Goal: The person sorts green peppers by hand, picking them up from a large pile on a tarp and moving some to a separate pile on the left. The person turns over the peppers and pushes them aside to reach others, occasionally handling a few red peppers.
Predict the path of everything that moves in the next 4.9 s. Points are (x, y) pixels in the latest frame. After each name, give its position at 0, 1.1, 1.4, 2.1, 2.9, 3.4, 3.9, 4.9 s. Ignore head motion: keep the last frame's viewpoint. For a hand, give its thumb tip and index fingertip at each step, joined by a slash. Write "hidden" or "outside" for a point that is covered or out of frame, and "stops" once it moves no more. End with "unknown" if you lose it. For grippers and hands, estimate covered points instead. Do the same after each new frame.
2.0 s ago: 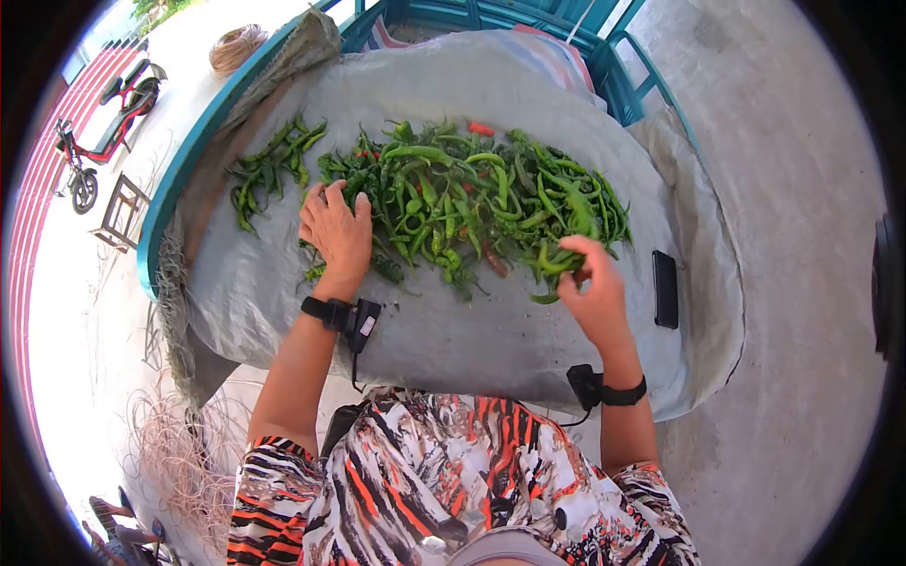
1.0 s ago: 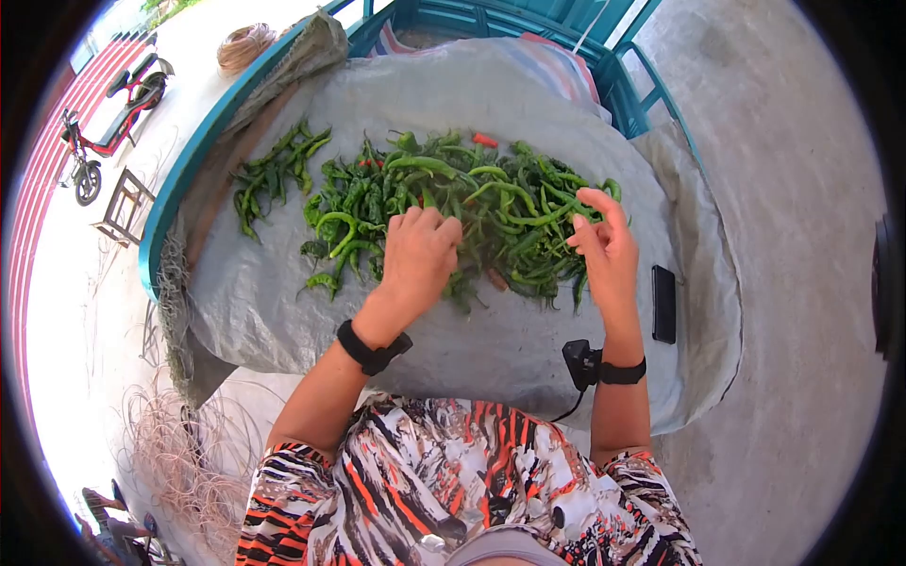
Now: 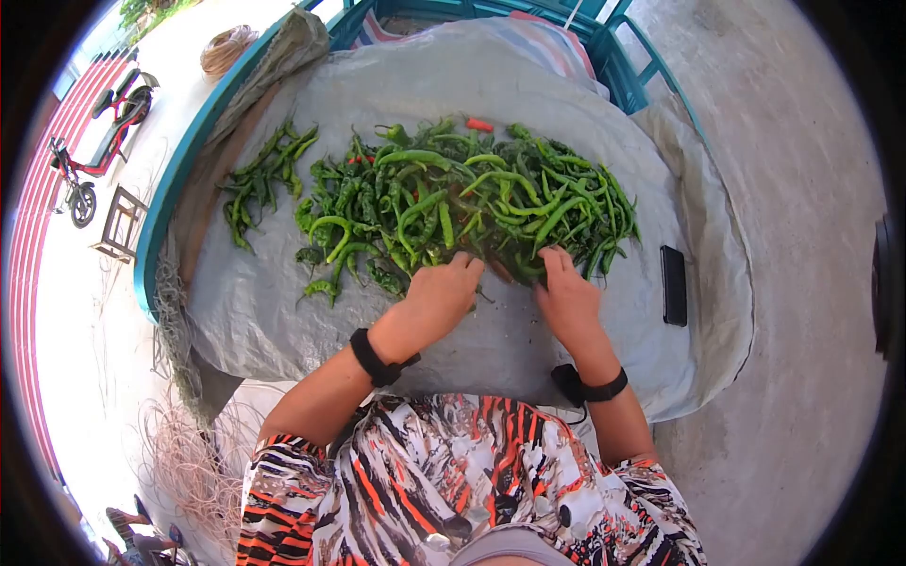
long orange-red pepper: (500, 266) (504, 274) (507, 283) (370, 230) stops
handful of green peppers: hidden hidden hidden (425, 249) (417, 253) (464, 194) (464, 194) hidden
left hand: (465, 295)/(473, 274) (430, 273)/(436, 239) (418, 263)/(414, 230) (410, 269)/(409, 245) (392, 263)/(387, 236) (406, 208)/(410, 159) (389, 302)/(397, 269) (396, 284)/(393, 262)
right hand: (543, 282)/(545, 259) (510, 287)/(509, 264) (512, 298)/(512, 278) (460, 272)/(447, 241) (462, 290)/(456, 277) (536, 241)/(534, 212) (481, 256)/(458, 230) (510, 246)/(511, 235)

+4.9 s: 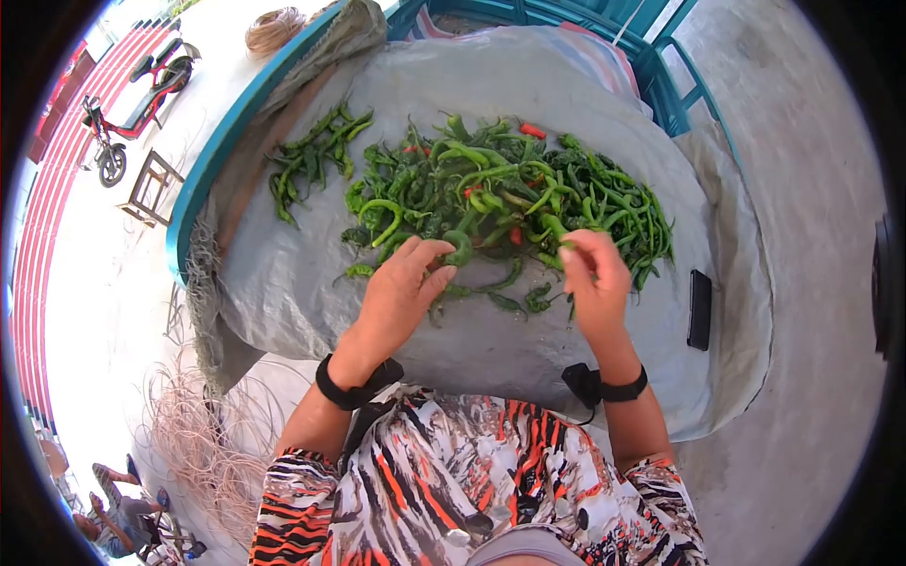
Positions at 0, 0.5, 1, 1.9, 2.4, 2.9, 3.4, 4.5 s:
long slender green pepper: (556, 231) (586, 166) (565, 173) stops
left hand: (449, 274)/(448, 253) (481, 203)/(483, 172) (476, 261)/(491, 235) (442, 287)/(450, 251) (434, 285)/(441, 272) (444, 220)/(442, 197) (428, 300)/(426, 272) (439, 293)/(440, 267)
right hand: (564, 250)/(566, 240) (658, 197)/(659, 186) (520, 285)/(524, 261) (509, 279)/(514, 247) (542, 264)/(548, 230) (542, 316)/(541, 291) (553, 233)/(567, 196) (471, 264)/(475, 250)

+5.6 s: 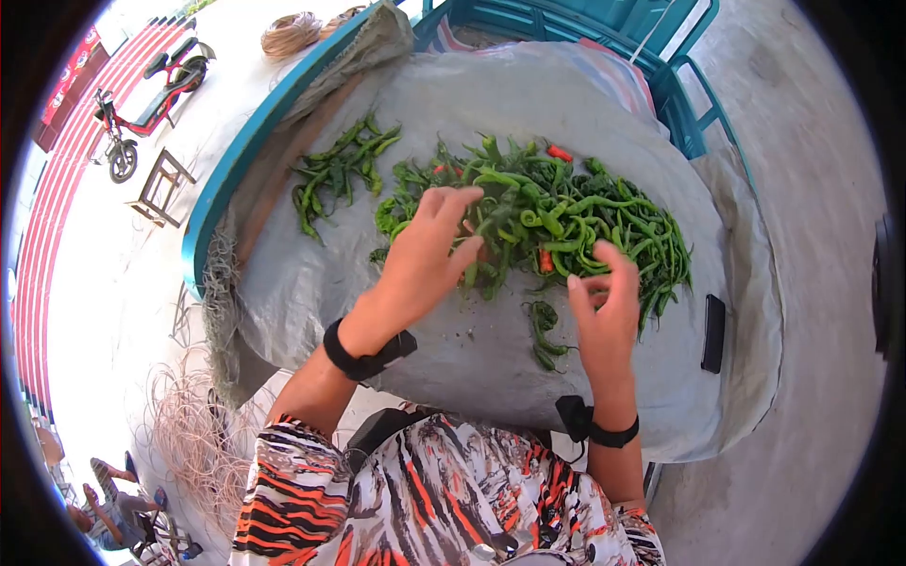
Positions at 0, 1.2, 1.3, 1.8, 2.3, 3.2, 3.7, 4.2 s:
straight light green pepper: hidden (484, 274) (487, 259) (480, 226) hidden hidden hidden hidden
left hand: (467, 242)/(477, 197) (475, 257)/(485, 248) (486, 239)/(494, 227) (470, 290)/(491, 274) (486, 271)/(501, 249) (432, 221)/(429, 197) (443, 205)/(429, 181) (474, 196)/(470, 172)
right hand: (572, 283)/(591, 250) (548, 313)/(542, 303) stops

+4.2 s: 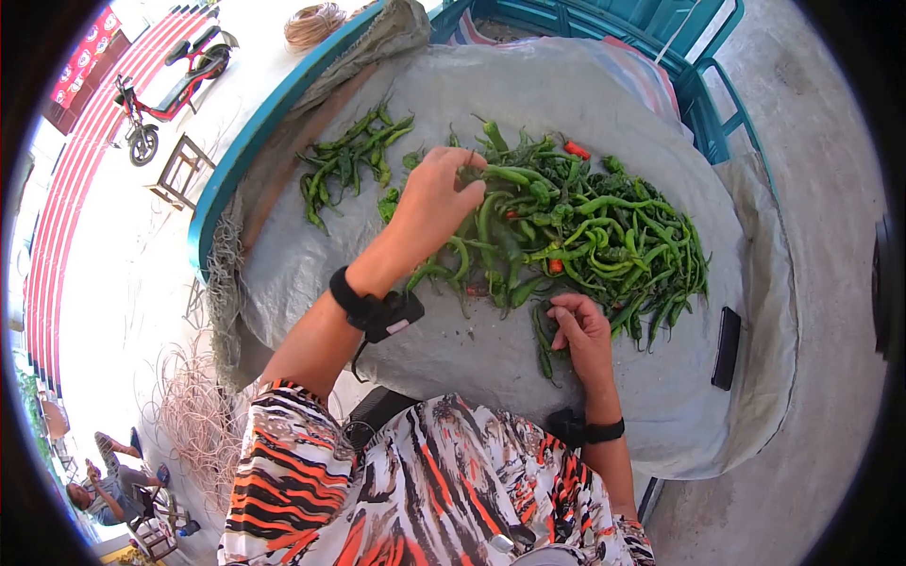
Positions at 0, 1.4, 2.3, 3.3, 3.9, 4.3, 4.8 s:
short curled green pepper: hidden hidden hidden hidden (517, 199) (519, 124) (573, 114)
left hand: (482, 188)/(480, 165) (426, 200)/(429, 183) (524, 179)/(524, 173) (451, 131)/(457, 123) (518, 206)/(530, 191) (533, 143)/(538, 126) (501, 146)/(518, 120)

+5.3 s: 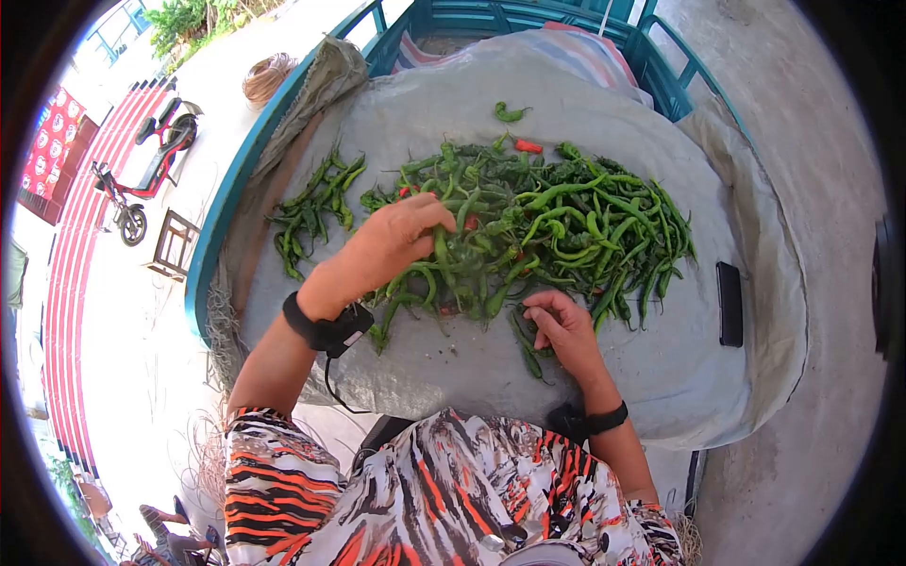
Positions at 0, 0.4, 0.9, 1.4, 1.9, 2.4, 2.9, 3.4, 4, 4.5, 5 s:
small dark green pepper: (532, 364) (532, 364) (532, 364) (532, 364) (532, 364) (532, 364) (532, 364) (532, 364) (532, 364) (523, 353) (564, 246)
left hand: (429, 241)/(449, 227) (437, 156)/(435, 136) (509, 229)/(513, 203) (442, 176)/(443, 142) (422, 282)/(429, 263) (428, 235)/(430, 211) (456, 285)/(480, 269) (463, 277)/(470, 265) (475, 218)/(475, 204) (400, 313)/(392, 284) (394, 337)/(385, 322)
right hand: (534, 311)/(527, 304) (534, 312)/(527, 304) (535, 312)/(528, 305) (585, 270)/(585, 245) (596, 257)/(592, 236) (561, 267)/(560, 238) (548, 330)/(549, 297) (558, 321)/(551, 299) (559, 242)/(562, 199) (531, 362)/(516, 346) (551, 271)/(550, 238)

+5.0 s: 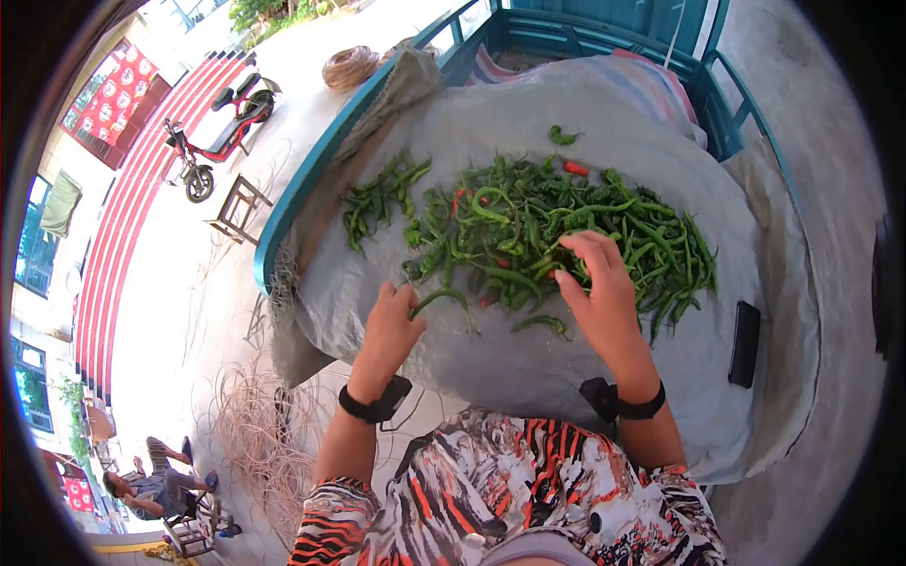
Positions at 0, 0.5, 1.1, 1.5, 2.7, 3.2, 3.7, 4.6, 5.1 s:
curved green pepper: (541, 321) (528, 314) (549, 270) hidden hidden hidden hidden hidden hidden
left hand: (417, 319)/(412, 304) (472, 327)/(470, 310) (431, 264)/(426, 229) (445, 279)/(438, 255) (493, 319)/(496, 300) (414, 289)/(412, 271) (472, 275)/(466, 238) (453, 304)/(447, 288) (513, 306)/(534, 251)
right hand: (558, 282)/(559, 252) (538, 321)/(530, 302) (544, 286)/(548, 248) (529, 321)/(526, 298) (503, 304)/(499, 281) (538, 282)/(537, 259) (524, 333)/(517, 316) (555, 316)/(549, 308) (553, 329)/(546, 321)

